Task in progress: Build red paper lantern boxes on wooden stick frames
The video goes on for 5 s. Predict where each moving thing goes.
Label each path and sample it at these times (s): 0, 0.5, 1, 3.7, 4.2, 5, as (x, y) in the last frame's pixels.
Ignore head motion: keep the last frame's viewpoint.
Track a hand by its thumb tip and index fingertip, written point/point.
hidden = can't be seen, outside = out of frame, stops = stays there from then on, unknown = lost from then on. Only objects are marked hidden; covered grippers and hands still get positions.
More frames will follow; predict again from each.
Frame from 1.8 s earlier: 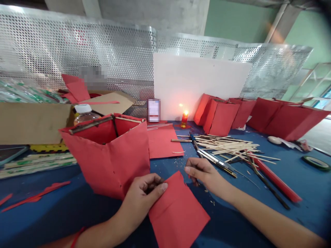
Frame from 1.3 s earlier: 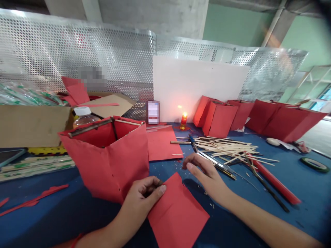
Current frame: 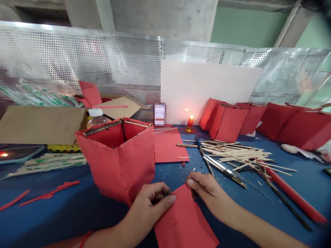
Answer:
red paper sheet: (184, 220) (185, 219) (184, 231) (188, 224) (187, 219) (187, 220)
left hand: (177, 194)/(170, 205) (174, 189)/(171, 199) (180, 213)/(169, 223) outside unknown
right hand: (186, 178)/(193, 194) (186, 182)/(186, 185) (179, 213)/(182, 216) (190, 216)/(185, 206) (183, 197)/(185, 200) (188, 208)/(192, 211)

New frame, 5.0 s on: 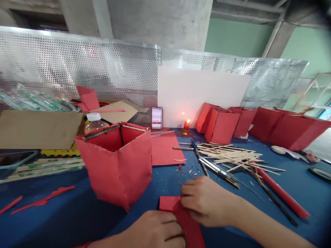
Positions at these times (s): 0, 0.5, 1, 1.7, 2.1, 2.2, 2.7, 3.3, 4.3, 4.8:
red paper sheet: (184, 220) (176, 212) (189, 225) (188, 232) (184, 235) (182, 236) (179, 233) (178, 223) (172, 221) (169, 220)
yellow craft knife: (224, 178) (224, 178) (215, 166) (219, 161) (222, 204) (221, 233) (187, 246) outside (177, 247) (176, 246)
left hand: outside/(186, 247) (185, 239)/(181, 243) (182, 221)/(187, 215) (169, 210)/(180, 201) (176, 226)/(175, 226) (169, 226)/(177, 229) (159, 216)/(161, 230) (156, 225)/(154, 238) (137, 228)/(168, 237) outside
right hand: (185, 209)/(188, 211) (183, 226)/(184, 226) (223, 171)/(221, 170) (226, 167)/(225, 167) (228, 212)/(231, 215) (227, 237)/(235, 243) (194, 247)/(197, 246) outside/(192, 247) (189, 245)/(187, 241) (187, 247)/(191, 246)

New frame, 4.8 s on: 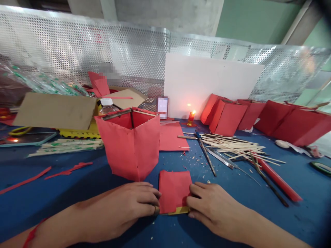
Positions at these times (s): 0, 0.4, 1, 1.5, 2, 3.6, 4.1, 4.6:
yellow craft knife: (180, 210) (179, 211) (177, 210) (181, 206) (177, 209) (179, 204) (179, 197) (179, 195)
left hand: (147, 210)/(166, 220) (139, 208)/(167, 218) (137, 204)/(166, 204) (135, 206)/(165, 204) (134, 206)/(166, 204) (138, 218)/(166, 216) unknown
right hand: (189, 213)/(192, 212) (189, 213)/(192, 212) (186, 212)/(188, 210) (188, 209)/(190, 209) (185, 209)/(189, 209) (183, 205)/(185, 209) (183, 198)/(186, 203) (183, 195)/(186, 199)

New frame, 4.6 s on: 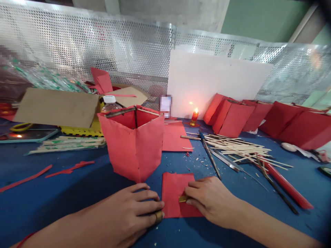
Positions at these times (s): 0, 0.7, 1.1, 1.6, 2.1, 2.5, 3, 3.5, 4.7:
red paper sheet: hidden (178, 195) (178, 195) (178, 196) (179, 196) (180, 195) (181, 195) (182, 196) (190, 186)
yellow craft knife: (183, 198) (183, 198) (183, 198) (182, 192) (181, 187) (180, 179) (176, 171) (187, 162) (187, 162)
right hand: (187, 198)/(190, 203) (190, 197)/(190, 201) (190, 199)/(191, 203) (185, 193)/(188, 197) (185, 188)/(186, 192) (183, 180)/(185, 182) (181, 173)/(183, 174) (180, 176)/(178, 170) (204, 170)/(200, 167)

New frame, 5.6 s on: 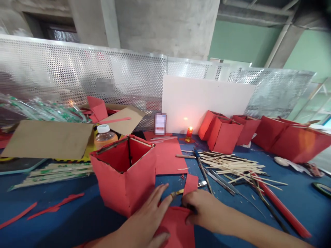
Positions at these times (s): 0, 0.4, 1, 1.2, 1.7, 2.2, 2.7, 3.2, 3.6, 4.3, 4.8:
red paper sheet: (177, 227) (180, 217) (181, 241) (177, 231) (172, 216) (172, 210) (175, 221) (168, 236) (156, 239) (166, 237) (167, 243)
small red paper strip: (191, 183) (191, 183) (191, 183) (191, 183) (191, 183) (191, 183) (191, 183) (191, 183) (191, 193) (206, 156) (206, 155)
left hand: (161, 233)/(173, 197) (177, 208)/(181, 201) (181, 205)/(163, 221) (177, 204)/(171, 207) (171, 209)/(168, 197) (172, 209)/(168, 203) (175, 212)/(169, 207) (175, 231)/(172, 215) (158, 234)/(152, 220) (164, 236)/(161, 220) (151, 233)/(161, 208)
right hand: (189, 225)/(187, 216) (188, 210)/(189, 206) (188, 214)/(188, 207) (185, 201)/(194, 206) (183, 203)/(184, 206) (186, 199)/(187, 204) (188, 197)/(188, 200) (182, 202)/(183, 208) (186, 197)/(186, 190) (203, 165)/(196, 161) (177, 225)/(177, 210)

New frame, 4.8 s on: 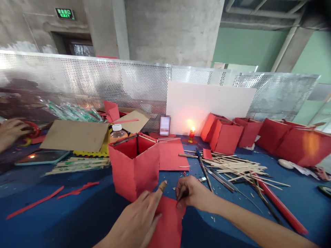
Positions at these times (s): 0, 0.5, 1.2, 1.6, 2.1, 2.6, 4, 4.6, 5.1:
red paper sheet: (168, 224) (171, 231) (171, 227) (171, 227) (170, 227) (169, 226) (168, 224) stops
yellow craft knife: (201, 180) (201, 180) (199, 180) (189, 185) (185, 201) (183, 204) (187, 205) (196, 205) (202, 177)
left hand: (155, 215)/(164, 196) (174, 240)/(174, 228) (174, 236)/(171, 226) (166, 231)/(172, 224) (174, 232)/(177, 220) (174, 230)/(177, 220) (178, 227)/(179, 220) stops
right hand: (177, 211)/(178, 198) (178, 207)/(170, 196) (175, 190)/(172, 190) (194, 185)/(194, 188) (194, 202)/(192, 204) (205, 210)/(193, 209) (207, 208)/(193, 207) (217, 208)/(202, 207) (181, 197)/(181, 195)

